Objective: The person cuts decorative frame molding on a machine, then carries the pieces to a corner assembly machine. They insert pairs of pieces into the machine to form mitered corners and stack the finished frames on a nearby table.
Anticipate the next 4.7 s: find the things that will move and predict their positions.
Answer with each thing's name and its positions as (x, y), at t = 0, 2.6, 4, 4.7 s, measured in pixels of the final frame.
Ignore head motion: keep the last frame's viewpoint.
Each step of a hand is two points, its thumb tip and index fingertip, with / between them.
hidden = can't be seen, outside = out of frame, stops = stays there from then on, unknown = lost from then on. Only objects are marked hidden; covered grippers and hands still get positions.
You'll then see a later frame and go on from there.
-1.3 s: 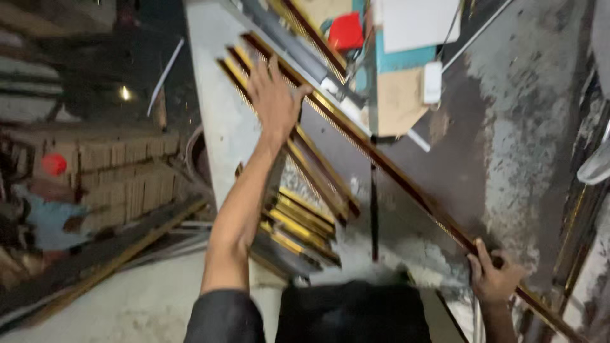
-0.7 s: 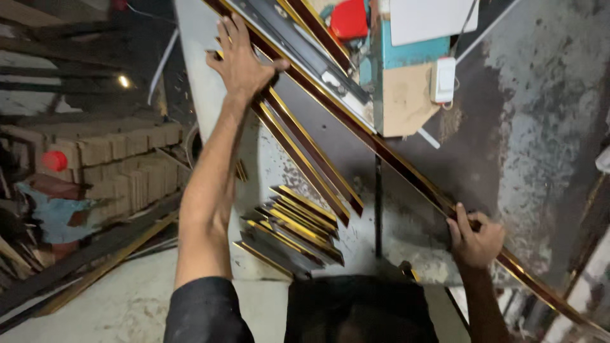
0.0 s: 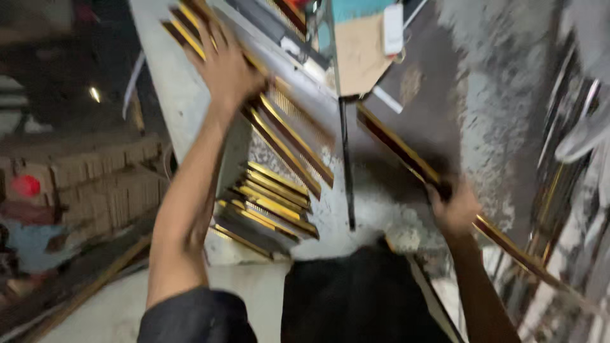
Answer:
long red and gold molding strip: (462, 205) (508, 65) (383, 177) (383, 179)
left hand: (272, 67)/(219, 20) (384, 203)/(383, 197) (286, 98)/(232, 59) (261, 83)/(230, 50)
right hand: (426, 186)/(446, 177) (496, 70)/(492, 47) (424, 213)/(432, 201) (406, 205)/(418, 196)

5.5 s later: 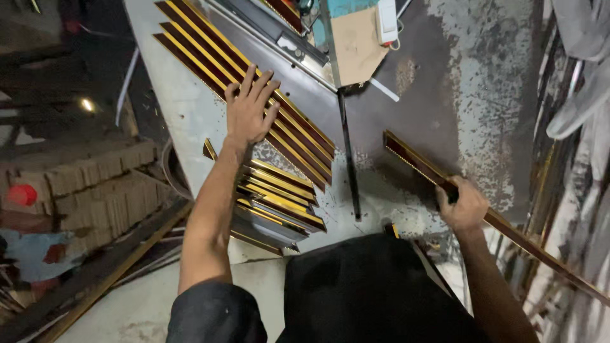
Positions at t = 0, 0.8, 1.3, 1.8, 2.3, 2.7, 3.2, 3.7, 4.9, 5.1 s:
long red and gold molding strip: (486, 213) (484, 242) (412, 115) (398, 100) (395, 112) (411, 83) (423, 235) (402, 231) (413, 190) (485, 220)
left hand: (276, 105)/(275, 84) (341, 214)/(340, 192) (307, 253)/(303, 248) (335, 187)/(341, 172) (332, 169)/(330, 164) (323, 172)/(319, 167) (384, 279)/(366, 252) (305, 162)/(281, 146) (287, 97)/(258, 75) (291, 110)/(292, 93)
right hand: (436, 185)/(448, 179) (410, 238)/(398, 217) (431, 85)/(459, 49) unknown

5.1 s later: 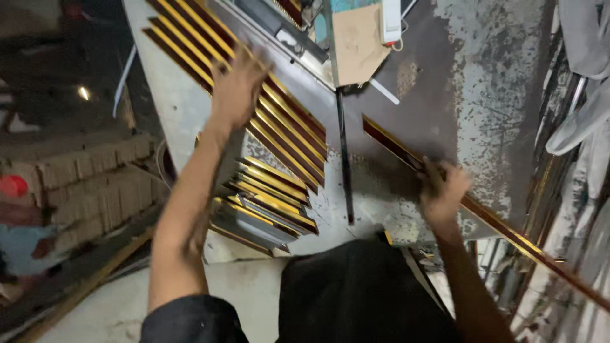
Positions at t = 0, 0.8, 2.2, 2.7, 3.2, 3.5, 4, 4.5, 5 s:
long red and gold molding strip: (477, 210) (372, 117) (347, 108) (342, 97) (472, 162) stops
bundle of long mitered red and gold molding pieces: (243, 88) (243, 88) (243, 88) (243, 88) (231, 70) (252, 76) (294, 107) (310, 114) (322, 118)
left hand: (265, 78)/(267, 59) (329, 152)/(328, 137) (255, 29)/outside (262, 22)/outside (218, 75)/(163, 46) (197, 304)/(177, 316) (266, 225)/(261, 225) (284, 222)/(279, 223) (287, 233)/(283, 234)
right hand: (421, 173)/(423, 157) (414, 66)/(417, 48) (473, 232)/(483, 214) (466, 209)/(477, 193) (294, 151)/(321, 93) (268, 138)/(276, 61) (291, 157)/(304, 103) (306, 164)/(323, 109) (308, 152)/(328, 97)

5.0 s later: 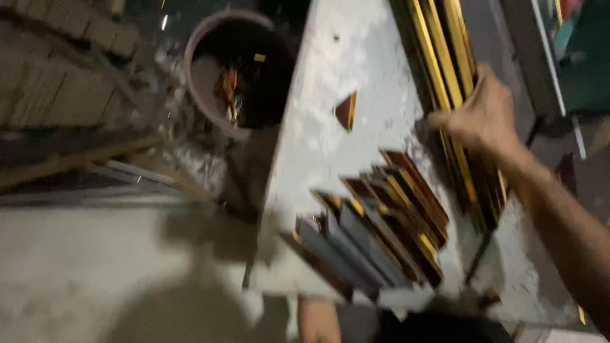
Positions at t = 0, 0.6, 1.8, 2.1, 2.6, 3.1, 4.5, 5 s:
bundle of long mitered red and gold molding pieces: (456, 91) (241, 273) (269, 236) (326, 242) outside outside outside outside
bundle of short mitered gold and gray molding pieces: (372, 229) (372, 229) (348, 232) (446, 266) outside outside outside outside
left hand: (307, 216)/(299, 217) (328, 291)/(313, 279) (354, 257)/(348, 242) (485, 295)/(459, 260) outside outside outside outside
right hand: (430, 119)/(479, 69) outside/(401, 271) (357, 273)/(344, 209) (490, 307)/(453, 261) outside outside outside outside

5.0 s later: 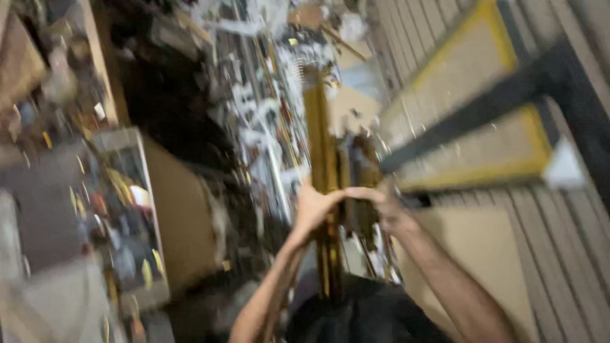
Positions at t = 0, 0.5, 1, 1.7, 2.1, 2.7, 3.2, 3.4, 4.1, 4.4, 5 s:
bundle of long mitered red and gold molding pieces: (324, 181) outside outside outside outside outside outside outside outside outside outside
bundle of short mitered gold and gray molding pieces: (360, 189) outside outside outside outside outside outside outside outside outside outside
left hand: (346, 191)/(334, 177) outside outside outside outside outside outside outside outside outside outside
right hand: (351, 194)/(349, 185) outside outside outside outside outside outside outside outside outside outside

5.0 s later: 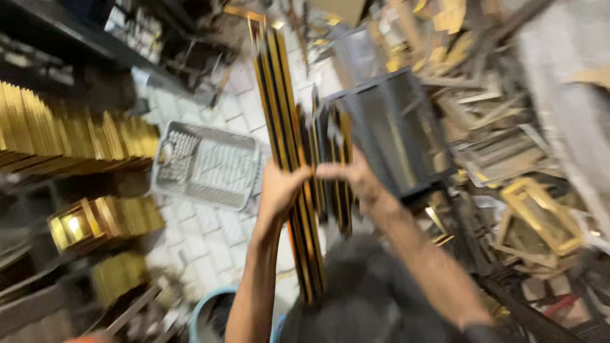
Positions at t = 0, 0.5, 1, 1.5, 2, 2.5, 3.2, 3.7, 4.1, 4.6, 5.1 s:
bundle of long mitered red and gold molding pieces: (289, 164) outside outside outside outside outside (192, 26) (192, 26) (192, 26) outside outside
bundle of short mitered gold and gray molding pieces: (329, 164) outside outside outside outside outside outside outside outside outside outside
left hand: (313, 168)/(307, 151) outside outside outside outside outside outside outside outside outside outside
right hand: (322, 174)/(320, 143) outside outside outside outside outside outside outside outside outside outside

